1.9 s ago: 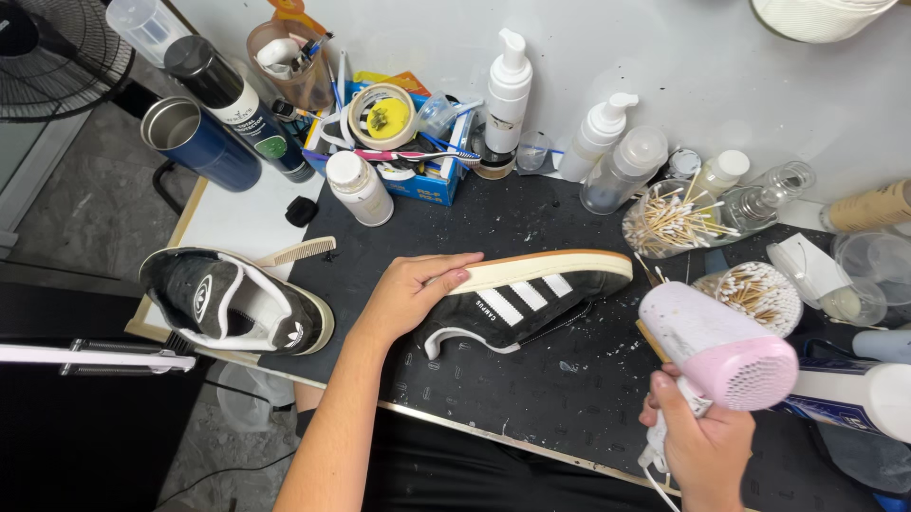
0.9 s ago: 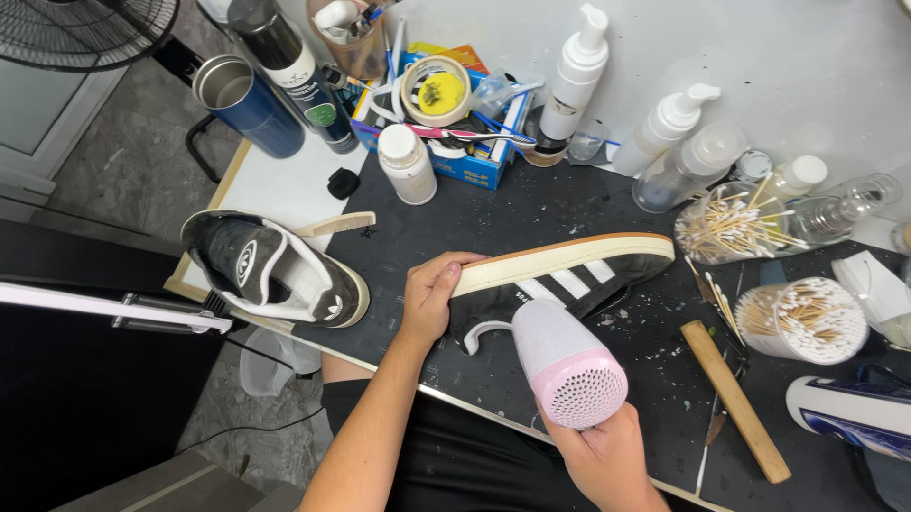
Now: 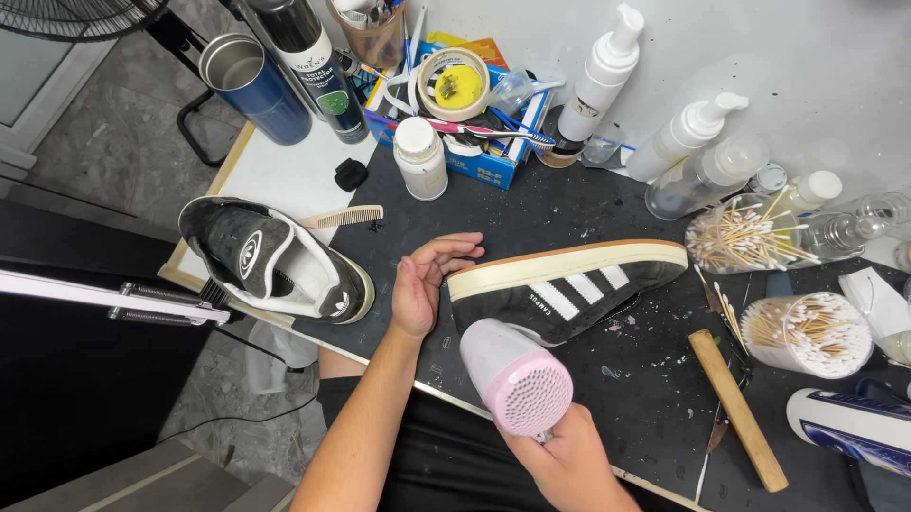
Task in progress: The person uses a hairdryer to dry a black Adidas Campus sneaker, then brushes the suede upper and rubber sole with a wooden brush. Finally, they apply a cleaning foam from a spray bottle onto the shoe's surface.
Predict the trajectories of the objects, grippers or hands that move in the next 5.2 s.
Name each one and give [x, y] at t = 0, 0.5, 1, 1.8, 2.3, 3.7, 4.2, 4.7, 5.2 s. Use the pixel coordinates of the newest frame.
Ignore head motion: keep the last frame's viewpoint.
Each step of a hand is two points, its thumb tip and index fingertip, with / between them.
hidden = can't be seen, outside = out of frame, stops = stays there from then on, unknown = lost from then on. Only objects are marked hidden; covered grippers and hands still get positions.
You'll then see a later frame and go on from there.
black Adidas Campus sneaker: [567, 287] [573, 284] [583, 281] [628, 294] [628, 294] [606, 290] stops
pink and white hairdryer: [514, 377] [575, 373] [746, 363] [796, 365] [773, 367] [727, 347] [756, 345] [753, 340] [785, 374]
left hand: [398, 254]/[469, 249] [452, 259]/[478, 248] [480, 262]/[495, 255] [590, 482]/[614, 484] [601, 463]/[639, 451] [605, 328]/[620, 245] [606, 330]/[620, 246] [604, 328]/[612, 237] [608, 322]/[616, 266]
right hand: [505, 424]/[503, 405] [554, 421]/[555, 419] [693, 391]/[697, 384] [730, 388]/[735, 374] [713, 396]/[720, 381] [691, 391]/[685, 382] [709, 380]/[709, 364] [702, 376]/[703, 358] [728, 402]/[728, 380]

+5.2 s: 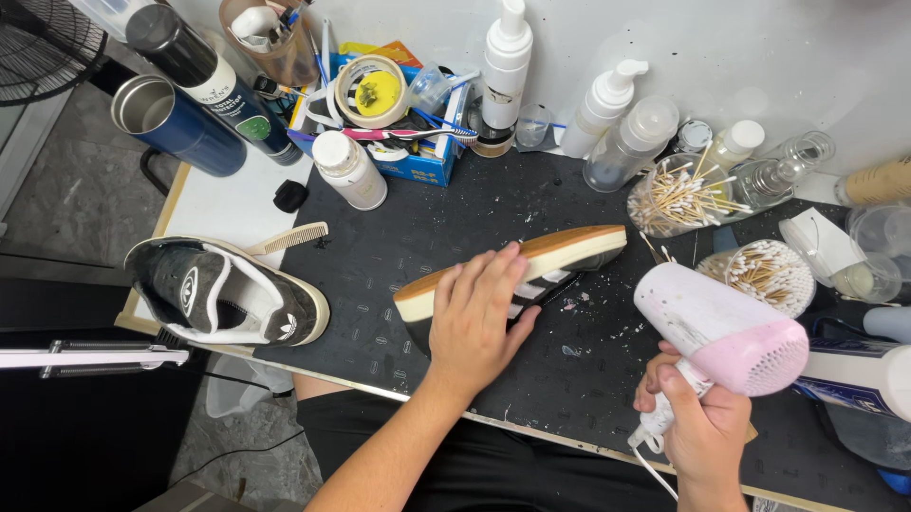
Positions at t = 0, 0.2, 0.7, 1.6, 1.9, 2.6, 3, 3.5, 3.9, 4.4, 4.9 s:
black Adidas Campus sneaker: [510, 279] [510, 278] [509, 278] [510, 279] [512, 281] [507, 279] [513, 282] [491, 284] stops
pink and white hairdryer: [715, 333] [704, 337] [656, 342] [668, 330] [680, 321] [640, 312] [635, 324] [536, 330] [502, 330] [504, 329] [534, 328]
left hand: [534, 310]/[517, 256] [532, 308]/[518, 270] [541, 318]/[491, 259] [534, 327]/[492, 222] [531, 328]/[512, 230] [513, 299]/[515, 240] [449, 309]/[427, 254] [421, 338]/[382, 268] [345, 330]/[354, 265] [344, 329]/[370, 270] [393, 308]/[386, 271]
right hand: [665, 370]/[664, 347] [658, 376]/[655, 351] [622, 388]/[620, 362] [628, 374]/[624, 354] [634, 363]/[638, 348] [607, 362]/[605, 351] [599, 371]/[596, 350] [518, 387]/[517, 380] [497, 392]/[487, 377] [490, 389]/[486, 370] [519, 389]/[516, 367]

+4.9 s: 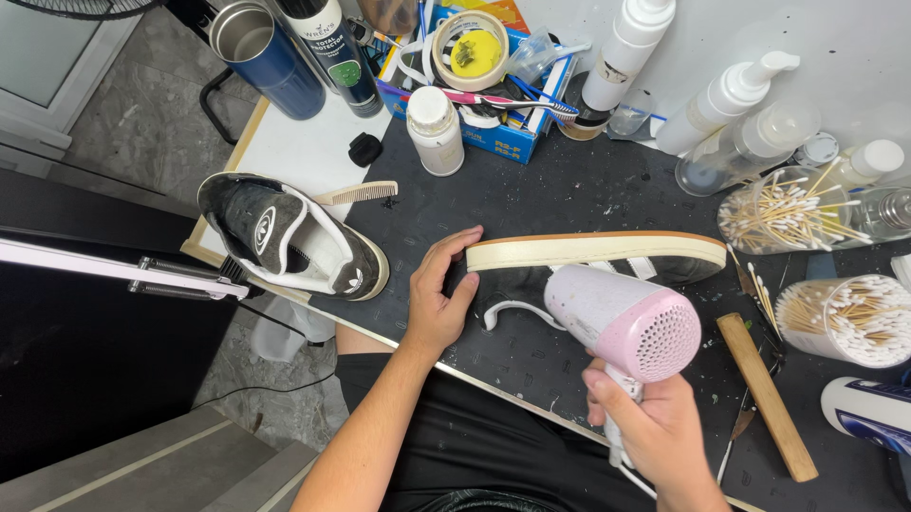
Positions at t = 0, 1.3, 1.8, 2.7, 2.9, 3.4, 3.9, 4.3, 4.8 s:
black Adidas Campus sneaker: [589, 263] [619, 264] [620, 267] [611, 268] [616, 266] [619, 268] [620, 269] [620, 269] [614, 263]
pink and white hairdryer: [621, 323] [786, 339] [796, 345] [809, 365] [768, 364] [744, 361] [801, 355] [791, 351] [801, 352]
left hand: [478, 274]/[477, 234] [522, 292]/[519, 226] [519, 293]/[519, 226] [597, 301]/[614, 291] [605, 289]/[625, 277] [626, 300]/[630, 285] [622, 319]/[643, 319] [588, 350]/[602, 338] [665, 314]/[736, 252]
right hand: [594, 381]/[591, 358] [732, 380]/[729, 356] [746, 386]/[734, 365] [751, 408]/[744, 385] [724, 410]/[717, 384] [700, 407]/[695, 382] [736, 389]/[736, 368] [757, 389]/[732, 363] [773, 389]/[739, 363]

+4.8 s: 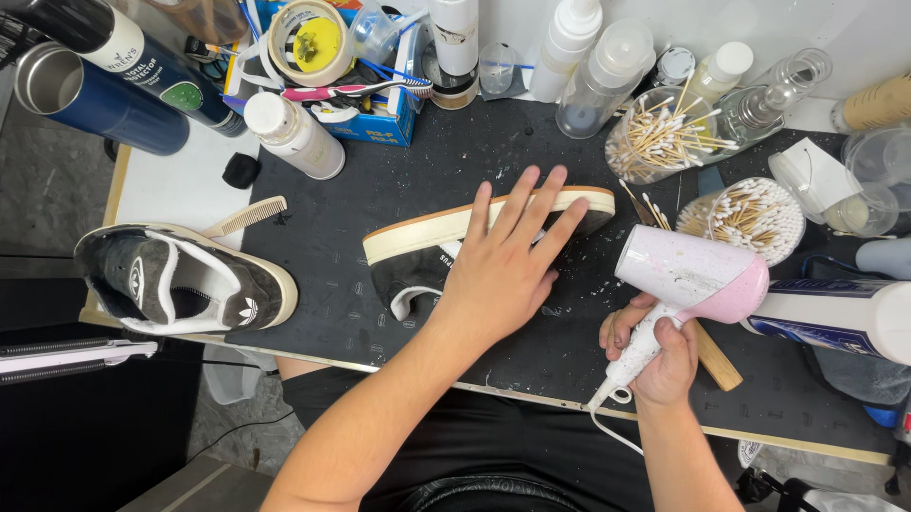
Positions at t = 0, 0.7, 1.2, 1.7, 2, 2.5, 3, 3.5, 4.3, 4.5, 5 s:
black Adidas Campus sneaker: [484, 242] [491, 244] [486, 246] [485, 248] [480, 248] [481, 303] [494, 304] [443, 257] [452, 237] stops
pink and white hairdryer: [689, 279] [684, 281] [677, 279] [673, 283] [671, 284] [692, 279] [700, 279] [669, 282] [665, 277] [675, 276] [680, 273]
left hand: [548, 277]/[583, 203] [502, 252]/[473, 186] [380, 248]/[378, 219] [427, 288]/[401, 227] [433, 306]/[436, 202] [514, 403]/[454, 280] [472, 343]/[547, 281] [434, 314]/[441, 198] [457, 279]/[410, 202] [412, 238]/[392, 212] [411, 248]/[386, 223]
right hand: [670, 322]/[640, 304] [667, 325]/[636, 309] [658, 327]/[628, 310] [654, 330]/[625, 311] [655, 331]/[624, 314] [688, 327]/[644, 310] [695, 330]/[651, 310] [653, 329]/[625, 311] [651, 322]/[623, 307] [665, 321]/[630, 306] [675, 317]/[633, 303]

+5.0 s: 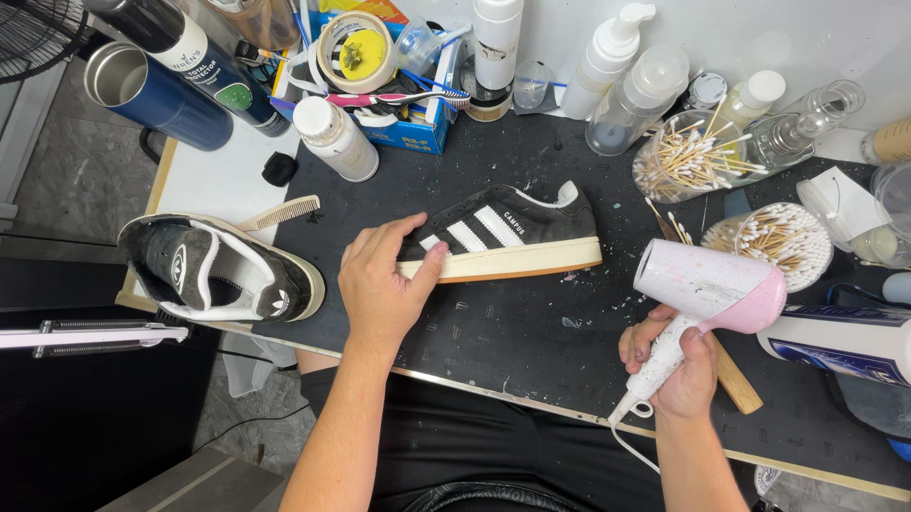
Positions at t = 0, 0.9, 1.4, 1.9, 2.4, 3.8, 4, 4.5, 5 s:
black Adidas Campus sneaker: [487, 236] [484, 254] [481, 254] [483, 257] [477, 243] [505, 252] [503, 255] [494, 266] [481, 263]
pink and white hairdryer: [707, 290] [706, 291] [703, 290] [642, 274] [628, 259] outside outside outside hidden
wooden brush: [732, 377] [732, 377] [732, 377] [732, 377] [732, 377] [732, 377] [732, 377] [732, 377] [697, 300]
left hand: [446, 248]/[423, 222] [469, 290]/[423, 231] [467, 291]/[421, 232] [466, 301]/[419, 228] [426, 262]/[419, 235] [552, 282]/[538, 191] [549, 291]/[535, 201] [540, 311]/[548, 230] [539, 320]/[541, 224]
right hand: [701, 333]/[658, 317] [700, 332]/[657, 318] [695, 331]/[654, 316] [620, 324]/[606, 308] [614, 316]/[625, 284] outside outside [860, 375]/[871, 374] [676, 311]/[696, 281]

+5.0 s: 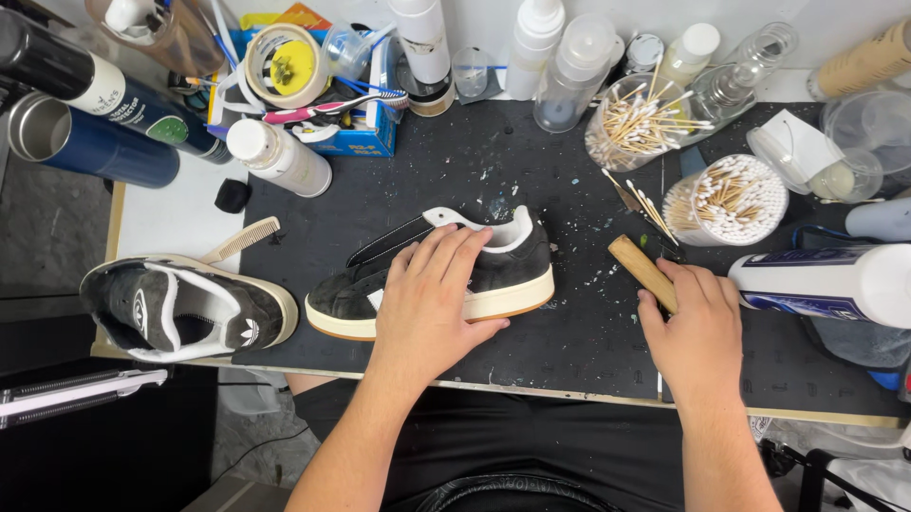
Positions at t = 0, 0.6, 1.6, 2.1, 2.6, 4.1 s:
wooden brush: [660, 286] [590, 293] [513, 307] [535, 295] [543, 285] [565, 277]
right hand: [646, 295]/[661, 263] [575, 298]/[588, 262] [505, 322]/[515, 276] [526, 306]/[537, 260] [535, 292]/[540, 251] [551, 286]/[566, 242]

